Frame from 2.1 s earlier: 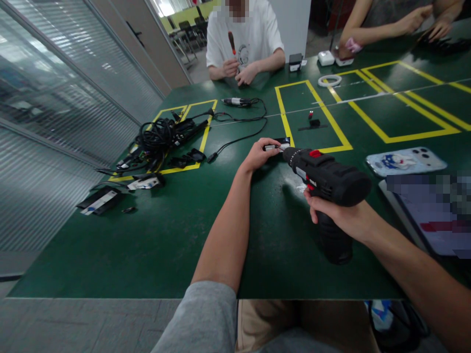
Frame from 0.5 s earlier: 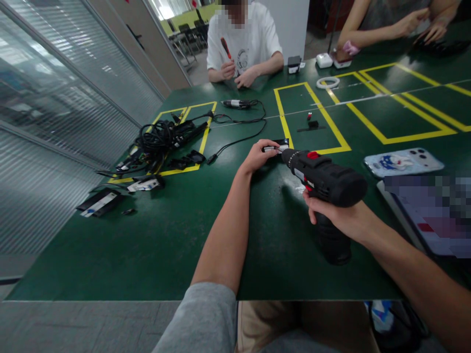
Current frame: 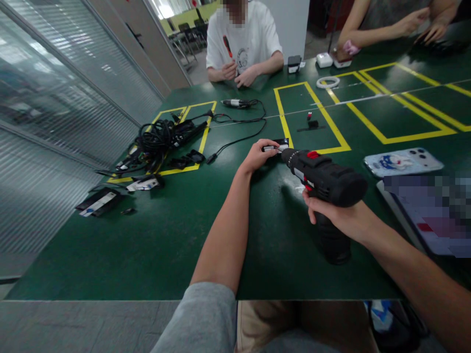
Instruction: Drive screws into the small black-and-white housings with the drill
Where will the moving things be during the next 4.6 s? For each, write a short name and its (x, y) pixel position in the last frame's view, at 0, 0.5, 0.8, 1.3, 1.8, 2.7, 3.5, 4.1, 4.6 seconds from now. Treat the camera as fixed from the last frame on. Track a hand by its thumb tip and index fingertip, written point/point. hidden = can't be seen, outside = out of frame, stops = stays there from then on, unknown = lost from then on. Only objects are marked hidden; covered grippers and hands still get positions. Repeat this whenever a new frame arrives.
right hand: (303, 202)/(305, 204) (303, 202)/(304, 204) (303, 202)/(304, 203) (304, 203)/(305, 203) (303, 203)/(304, 204) (303, 198)/(303, 200) (307, 206)/(311, 215) (307, 204)/(306, 206) (302, 203)/(303, 208)

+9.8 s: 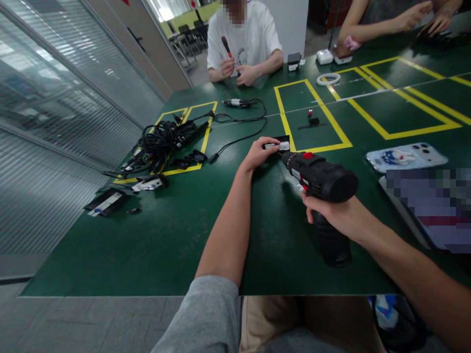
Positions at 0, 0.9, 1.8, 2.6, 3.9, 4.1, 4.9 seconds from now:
black and red cordless drill: (323, 179) (322, 180) (320, 181) (323, 179) (281, 214) stops
right hand: (301, 201)/(301, 204) (301, 201)/(301, 206) (301, 203)/(303, 210) (301, 202)/(305, 208) (292, 139)/(301, 125) (302, 125)/(296, 120) (299, 136)/(291, 130)

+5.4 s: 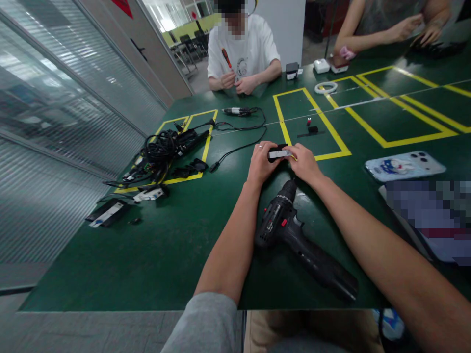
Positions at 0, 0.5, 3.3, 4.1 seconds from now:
small black housing: (277, 150) (236, 155) hidden (138, 254)
small white housing insert: (279, 154) (293, 141) hidden (117, 260)
left hand: (280, 157)/(278, 148) (233, 151)/(227, 151) unknown
right hand: (287, 156)/(281, 151) (299, 148)/(297, 144) (255, 184)/(242, 185) (260, 187)/(253, 166)

